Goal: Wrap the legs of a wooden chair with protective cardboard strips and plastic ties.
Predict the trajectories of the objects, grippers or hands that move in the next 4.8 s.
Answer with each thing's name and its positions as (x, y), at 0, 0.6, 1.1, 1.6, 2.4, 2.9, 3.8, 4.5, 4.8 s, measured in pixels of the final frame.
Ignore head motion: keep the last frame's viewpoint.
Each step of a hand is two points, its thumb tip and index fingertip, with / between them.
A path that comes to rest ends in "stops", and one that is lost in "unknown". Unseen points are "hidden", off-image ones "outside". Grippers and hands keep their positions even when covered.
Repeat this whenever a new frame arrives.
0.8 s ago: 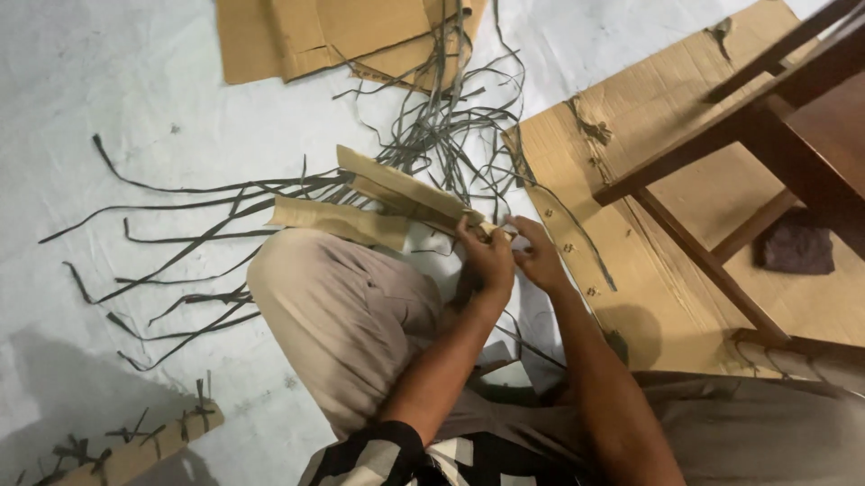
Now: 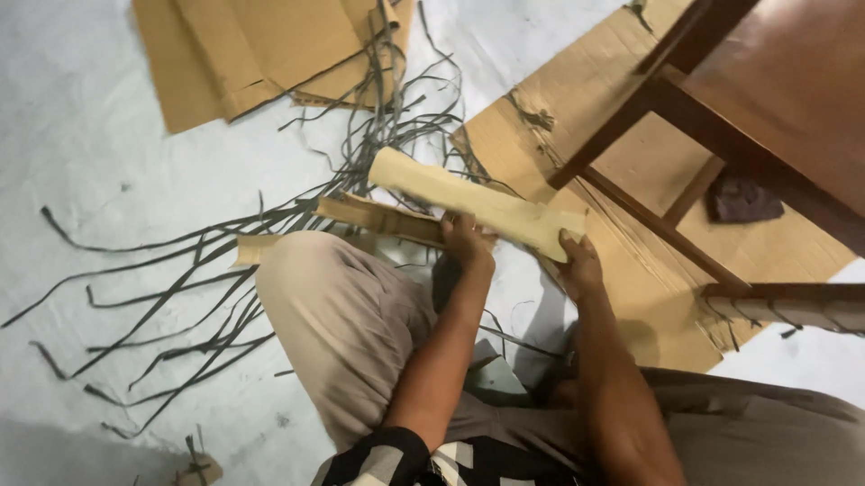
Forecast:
long pale folded cardboard strip: (476, 205) (575, 241) (559, 227) (439, 188) (398, 177) (377, 189) (452, 197) (618, 286) (675, 306)
corrugated cardboard strip with green print: (385, 220) (422, 239) (422, 239) (412, 226) (402, 220) (362, 221) (359, 196) stops
brown cardboard strip with dark patch: hidden hidden hidden hidden (399, 201) (406, 246) stops
left hand: (476, 198)/(462, 196) (529, 236)/(519, 223) (530, 235)/(525, 224) (453, 229)/(447, 222) (422, 232)/(414, 236) (377, 240)/(369, 244) (468, 231)/(484, 231) (566, 293)/(569, 296) (587, 307)/(595, 285)
right hand: (564, 233)/(566, 224) (637, 306)/(653, 304) (616, 297)/(624, 300) (516, 232)/(523, 226) (470, 221)/(484, 228) (461, 224)/(465, 224) (498, 216)/(491, 211) (623, 270)/(633, 252) (680, 296)/(682, 293)

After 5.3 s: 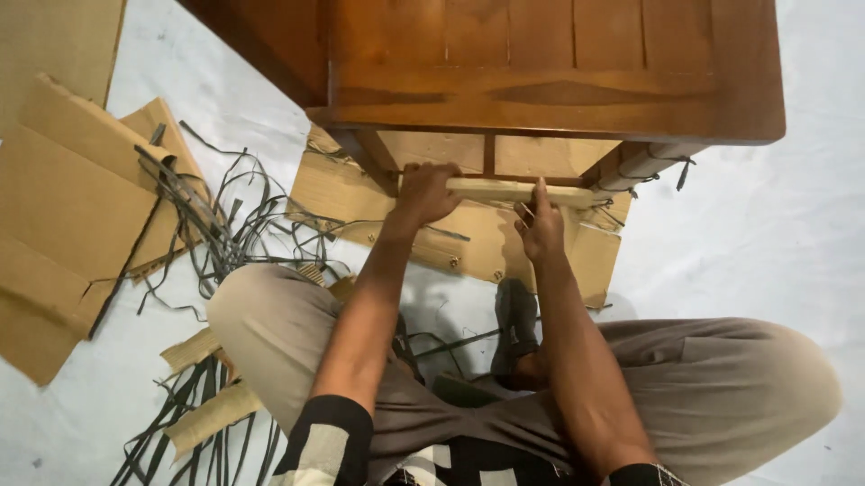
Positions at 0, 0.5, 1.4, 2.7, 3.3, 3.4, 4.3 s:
long pale folded cardboard strip: (500, 190) (486, 184) (481, 178) (462, 194) stops
corrugated cardboard strip with green print: (192, 350) (192, 350) (192, 350) (236, 380) (203, 377) (203, 376) (202, 387)
dark plastic tie: (412, 225) (412, 225) (412, 225) (412, 225) (412, 225) (412, 225) (389, 212)
left hand: (459, 196)/(460, 178) (447, 184)/(446, 172) (450, 194)/(455, 167) (331, 314)/(320, 298) (313, 330)/(309, 328) (309, 317)/(306, 317) (306, 250)/(297, 240)
right hand: (542, 179)/(530, 191) (549, 180)/(543, 193) (552, 178)/(541, 185) (385, 260)/(389, 262) (377, 265)/(378, 266) (379, 266)/(381, 267) (358, 242)/(355, 243)

